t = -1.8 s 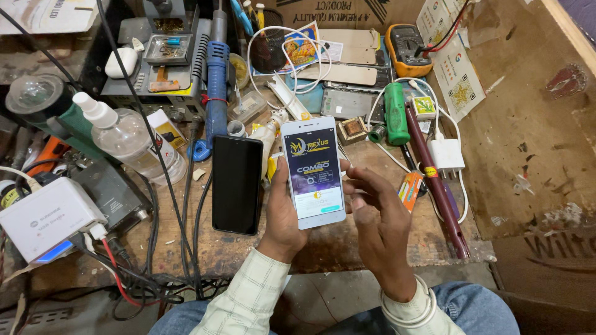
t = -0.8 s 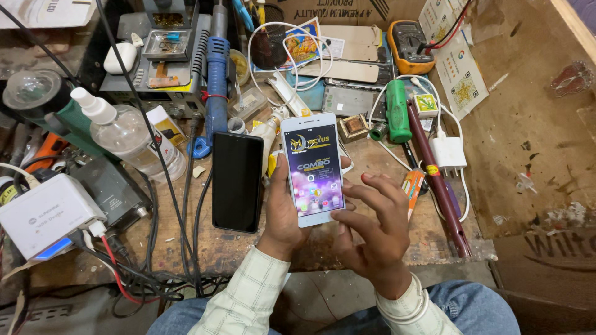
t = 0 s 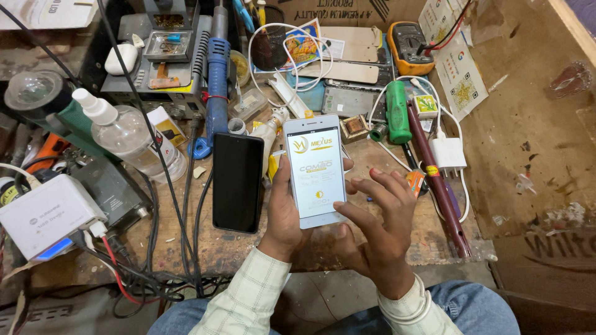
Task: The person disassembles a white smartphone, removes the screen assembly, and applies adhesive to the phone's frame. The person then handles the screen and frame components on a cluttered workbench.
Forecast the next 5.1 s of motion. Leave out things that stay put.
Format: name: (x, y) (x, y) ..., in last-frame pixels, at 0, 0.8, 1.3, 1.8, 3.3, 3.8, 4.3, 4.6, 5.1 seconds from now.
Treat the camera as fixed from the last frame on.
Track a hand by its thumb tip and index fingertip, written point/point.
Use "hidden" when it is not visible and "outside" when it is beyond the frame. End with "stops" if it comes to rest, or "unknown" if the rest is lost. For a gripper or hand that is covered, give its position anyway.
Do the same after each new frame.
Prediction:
right hand: (342, 219)/(339, 203) (326, 225)/(328, 189) (321, 224)/(331, 179) (320, 232)/(327, 194) (331, 231)/(339, 190) (333, 234)/(338, 193) (343, 246)/(338, 219) (338, 240)/(336, 216) (321, 256)/(318, 229)

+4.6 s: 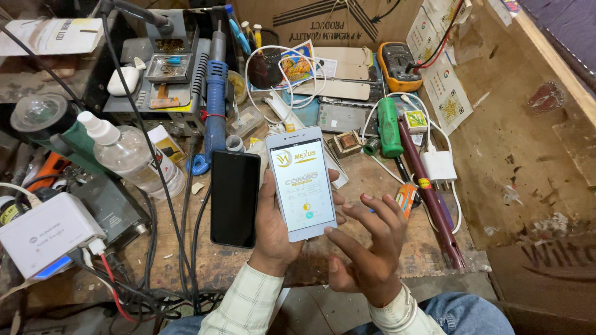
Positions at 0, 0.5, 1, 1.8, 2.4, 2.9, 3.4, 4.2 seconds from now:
white smartphone body (frame): (302, 183) (302, 184) (311, 190) (314, 194) (313, 192) (316, 191) (349, 189) (361, 218)
left hand: (261, 173)/(318, 159) (265, 171)/(316, 160) (270, 177)/(324, 166) (277, 178)/(330, 167) (275, 176)/(328, 167) (277, 177)/(328, 168) (319, 194)/(328, 171) (359, 215)/(381, 207)
right hand: (332, 252)/(330, 229) (316, 269)/(313, 242) (333, 264)/(332, 224) (464, 232)/(423, 158) (532, 206)/(457, 154) (351, 210)/(351, 192) (351, 213)/(364, 196) (432, 233)/(436, 176)

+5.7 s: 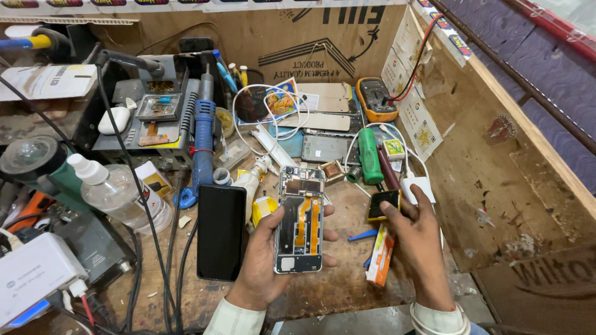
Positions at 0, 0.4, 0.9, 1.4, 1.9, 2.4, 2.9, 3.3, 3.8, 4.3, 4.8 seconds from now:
white smartphone body (frame): (300, 220) (307, 229) (346, 244) (344, 246) (342, 246) (343, 246) (341, 247) (340, 248) (343, 249) (330, 240) (336, 246)
phone motherboard: (303, 183) (313, 192) (357, 214) (354, 220) (352, 219) (353, 218) (351, 218) (350, 218) (355, 218) (343, 205) (351, 212)
left hand: (278, 208)/(320, 203) (286, 215)/(326, 210) (337, 238)/(349, 217) (343, 244)/(354, 221) (342, 243)/(346, 217) (345, 244)/(350, 218) (342, 243)/(344, 215) (341, 242)/(341, 217) (341, 242)/(346, 217) (313, 226)/(348, 227) (322, 231)/(351, 230)
right hand: (386, 206)/(411, 184) (394, 202)/(423, 182) (376, 217)/(417, 186) (369, 221)/(409, 190) (366, 222)/(398, 189) (367, 219)/(406, 187) (364, 220)/(401, 189) (361, 221)/(392, 194) (373, 218)/(412, 189) (396, 241)/(424, 193) (397, 252)/(422, 192)

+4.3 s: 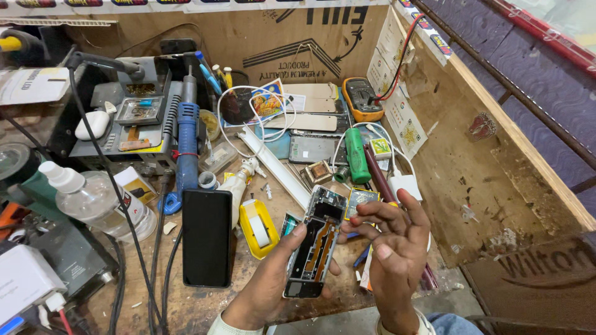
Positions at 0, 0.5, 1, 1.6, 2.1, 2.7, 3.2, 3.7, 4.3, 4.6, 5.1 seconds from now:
white smartphone body (frame): (315, 242) (321, 248) (291, 225) (287, 217) (312, 236) (300, 230) (322, 247) (323, 247) (323, 249) (325, 249) (316, 245)
phone motherboard: (327, 207) (336, 213) (290, 188) (283, 180) (318, 202) (303, 197) (331, 216) (335, 219) (337, 221) (340, 223) (342, 224)
left hand: (297, 229)/(333, 228) (306, 233)/(336, 231) (266, 215)/(302, 206) (263, 208)/(299, 194) (287, 222)/(328, 218) (296, 226)/(313, 212) (331, 272)/(336, 230) (331, 274)/(340, 235) (334, 278)/(339, 236) (333, 277)/(341, 234) (326, 268)/(333, 237)
right hand: (379, 241)/(406, 192) (380, 253)/(404, 190) (336, 233)/(342, 207) (417, 277)/(413, 226) (343, 231)/(350, 204) (319, 276)/(323, 262) (338, 244)/(371, 192) (340, 240)/(387, 187) (341, 242)/(378, 191) (340, 240)/(375, 192) (341, 239)/(381, 193)

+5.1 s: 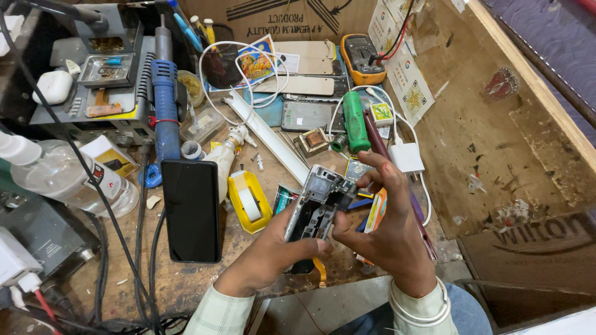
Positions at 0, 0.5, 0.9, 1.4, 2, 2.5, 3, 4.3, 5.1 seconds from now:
white smartphone body (frame): (312, 219) (303, 209) (294, 203) (278, 194) (286, 194) (290, 190) (298, 187) (350, 164) (327, 169)
phone screen assembly with orange flex cable: hidden hidden hidden hidden (263, 182) (275, 183) (266, 187) (183, 185) (230, 228)
phone motherboard: (341, 197) (352, 202) (348, 202) (311, 183) (308, 185) (312, 187) (320, 188) (366, 177) (348, 168)
left hand: (322, 244)/(330, 210) (312, 234)/(319, 200) (298, 206)/(308, 189) (250, 188)/(290, 179) (270, 192)/(284, 170) (272, 194)/(278, 156) (253, 186)/(276, 166) (146, 197)/(178, 150) (208, 291)/(238, 188)
right hand: (339, 213)/(388, 163) (338, 213)/(375, 163) (338, 210)/(348, 179) (313, 204)/(334, 166) (290, 234)/(327, 173) (285, 238)/(334, 168) (290, 237)/(345, 166) (337, 208)/(367, 156) (330, 199)/(361, 153)

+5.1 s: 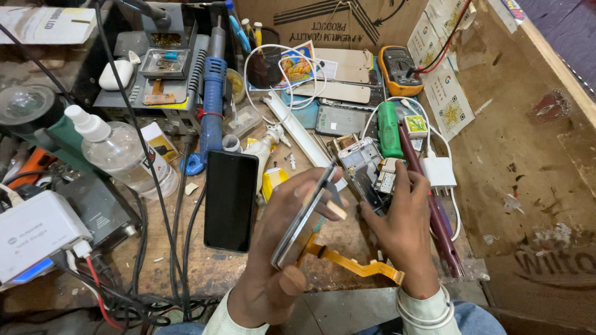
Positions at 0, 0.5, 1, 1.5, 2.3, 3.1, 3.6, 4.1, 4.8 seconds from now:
phone screen assembly with orange flex cable: (305, 214) (252, 183) (274, 185) (289, 187) (398, 250) (398, 259) (377, 247) (97, 183) (110, 190)
yellow tape dispenser: (274, 182) (274, 182) (274, 182) (274, 182) (274, 182) (274, 182) (274, 182) (257, 205) (226, 290)
left hand: (290, 267)/(310, 179) (213, 195)/(266, 138) (235, 182)/(267, 145) (258, 201)/(284, 163) (405, 263)/(397, 251) (402, 261)/(397, 250) (375, 248)/(376, 237) (57, 176)/(93, 161) (80, 180)/(111, 162)
right hand: (365, 204)/(402, 162) (358, 205)/(389, 167) (339, 217)/(326, 204) (337, 220)/(325, 211) (421, 231)/(445, 200) (421, 237)/(425, 216) (432, 227)/(427, 201) (252, 227)/(284, 182) (280, 267)/(249, 244)

